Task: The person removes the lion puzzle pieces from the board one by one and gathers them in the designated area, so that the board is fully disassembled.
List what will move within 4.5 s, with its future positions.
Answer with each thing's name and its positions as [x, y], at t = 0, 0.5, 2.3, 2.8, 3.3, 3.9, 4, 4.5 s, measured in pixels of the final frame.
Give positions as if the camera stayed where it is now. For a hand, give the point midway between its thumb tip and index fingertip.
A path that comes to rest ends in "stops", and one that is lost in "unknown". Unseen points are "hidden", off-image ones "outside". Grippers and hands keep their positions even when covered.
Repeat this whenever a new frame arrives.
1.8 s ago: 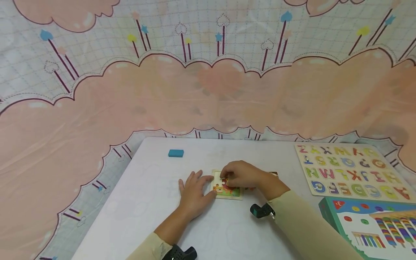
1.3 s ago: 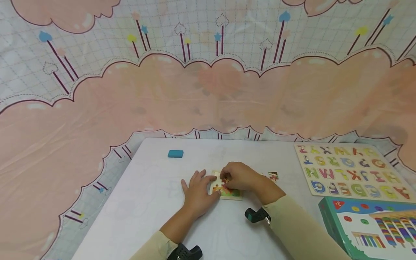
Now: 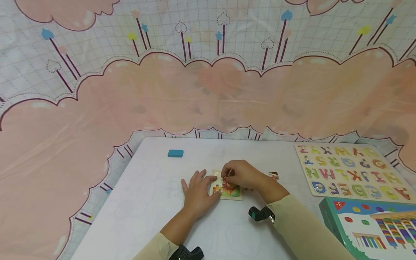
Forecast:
red and orange lion puzzle center piece: [227, 183] [228, 183] [262, 188] [262, 189] stops
right hand: [220, 179] [220, 177] [254, 183] [254, 184] [252, 186] [252, 184] [252, 184] [247, 183]

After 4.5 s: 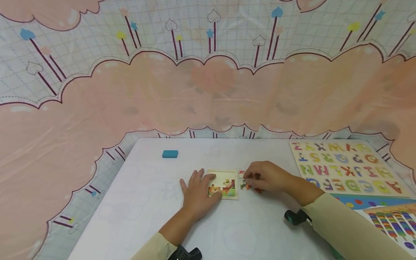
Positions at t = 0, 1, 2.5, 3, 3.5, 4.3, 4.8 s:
yellow and brown puzzle edge piece: [229, 183] [228, 183] [228, 183] [242, 184] [256, 189] [272, 190] [271, 188]
right hand: [242, 181] [223, 183] [224, 181] [238, 182] [252, 187] [265, 188] [264, 186]

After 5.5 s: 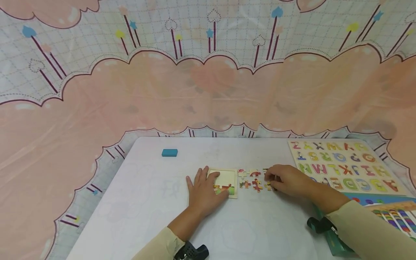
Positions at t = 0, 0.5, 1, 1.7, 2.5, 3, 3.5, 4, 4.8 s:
left hand: [219, 181] [217, 182] [207, 183] [204, 184] unknown
right hand: [263, 182] [256, 178] [234, 175] [206, 184] [207, 188] [208, 187] [209, 187] [209, 187] [209, 184]

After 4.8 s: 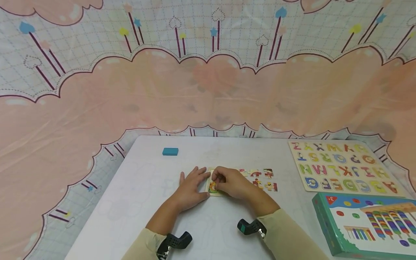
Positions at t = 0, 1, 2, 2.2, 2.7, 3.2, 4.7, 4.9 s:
orange and green puzzle corner piece: [214, 186] [229, 185] [245, 196] stops
right hand: [210, 183] [227, 179] [241, 192] [241, 192] [240, 188] [230, 184] [217, 188] [218, 188]

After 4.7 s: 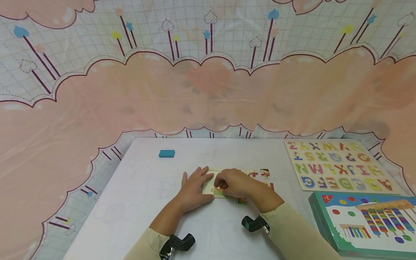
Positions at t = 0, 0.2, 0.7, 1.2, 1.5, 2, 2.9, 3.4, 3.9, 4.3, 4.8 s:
orange and green puzzle edge piece: [218, 191] [218, 192] [218, 192] [219, 192] [218, 190] [224, 189] [248, 195] [255, 200] stops
right hand: [214, 190] [214, 190] [215, 190] [214, 188] [213, 186] [218, 185] [242, 191] [247, 198] [247, 197] [247, 198] [244, 193]

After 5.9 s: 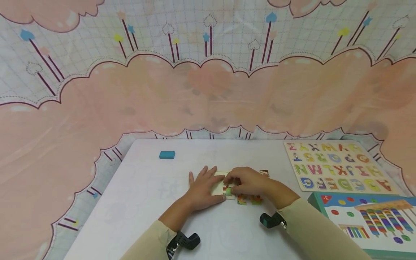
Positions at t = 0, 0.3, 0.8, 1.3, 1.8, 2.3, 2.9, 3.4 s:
green and brown puzzle corner piece: [228, 191] [228, 191] [228, 190] [228, 190] [233, 189] [250, 189] [269, 198] hidden
right hand: [224, 187] [222, 191] [222, 191] [222, 189] [228, 186] [244, 187] [262, 197] unknown

